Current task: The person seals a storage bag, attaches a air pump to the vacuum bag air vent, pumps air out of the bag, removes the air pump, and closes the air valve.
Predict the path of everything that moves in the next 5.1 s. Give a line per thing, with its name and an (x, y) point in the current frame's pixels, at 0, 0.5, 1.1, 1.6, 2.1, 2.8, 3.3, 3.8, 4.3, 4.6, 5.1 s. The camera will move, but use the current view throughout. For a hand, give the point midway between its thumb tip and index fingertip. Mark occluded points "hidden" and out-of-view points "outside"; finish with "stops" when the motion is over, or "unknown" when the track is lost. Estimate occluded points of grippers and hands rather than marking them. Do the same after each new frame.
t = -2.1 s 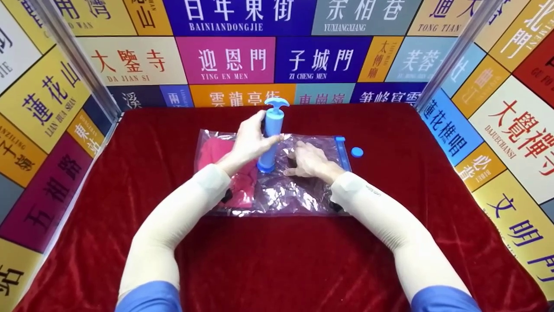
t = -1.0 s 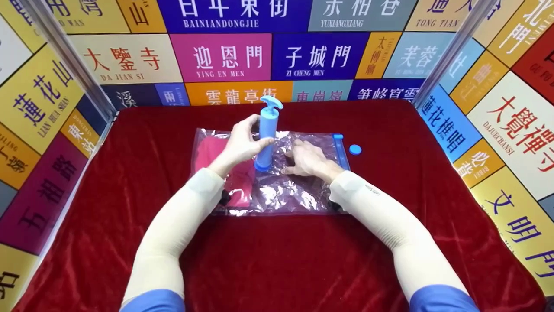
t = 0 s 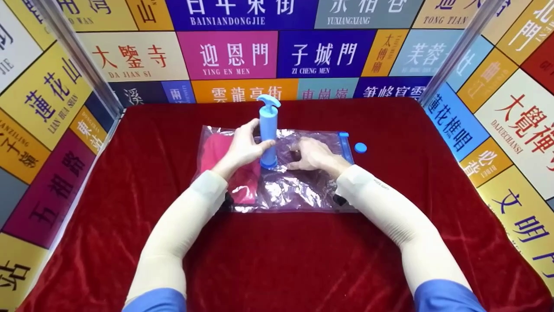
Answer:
right hand: (294, 154) (283, 118) (272, 115) stops

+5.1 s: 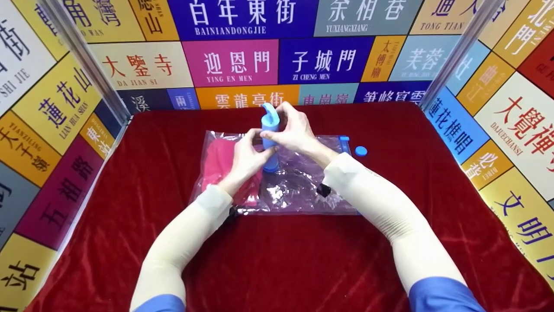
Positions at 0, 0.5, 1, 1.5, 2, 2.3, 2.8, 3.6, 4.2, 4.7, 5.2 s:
left hand: (278, 136) (277, 136) (278, 136) (278, 136) (270, 146) (263, 158) (262, 164) stops

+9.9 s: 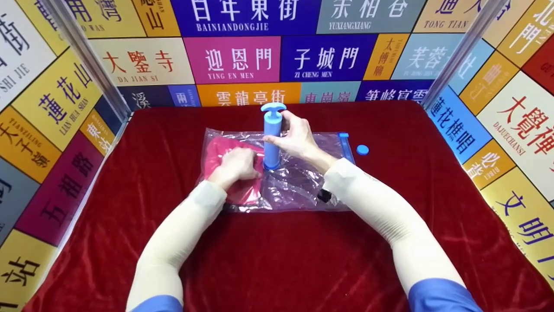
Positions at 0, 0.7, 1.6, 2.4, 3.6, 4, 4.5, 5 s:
left hand: (262, 167) (279, 136) (282, 132) (281, 134) stops
right hand: (274, 126) (274, 126) (272, 109) (271, 108) (271, 52) (271, 41) (268, 59) (267, 94)

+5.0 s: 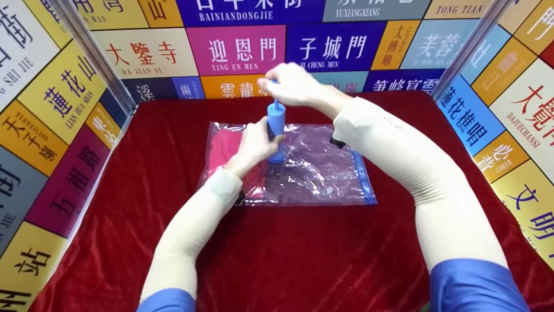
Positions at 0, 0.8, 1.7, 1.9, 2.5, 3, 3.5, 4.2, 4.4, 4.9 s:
right hand: (272, 85) (274, 99) (279, 64) (278, 56) (279, 34) (279, 43) (276, 81) (276, 99) (278, 99) (278, 80)

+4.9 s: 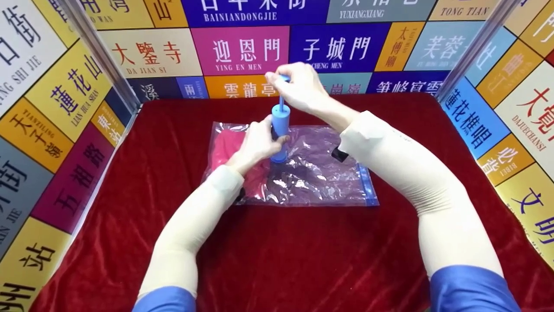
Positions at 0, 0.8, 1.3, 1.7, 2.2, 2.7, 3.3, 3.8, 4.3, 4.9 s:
right hand: (281, 80) (287, 41) (283, 34) (277, 36) (278, 68) (278, 89) (278, 96) (283, 62) (283, 32) (285, 28)

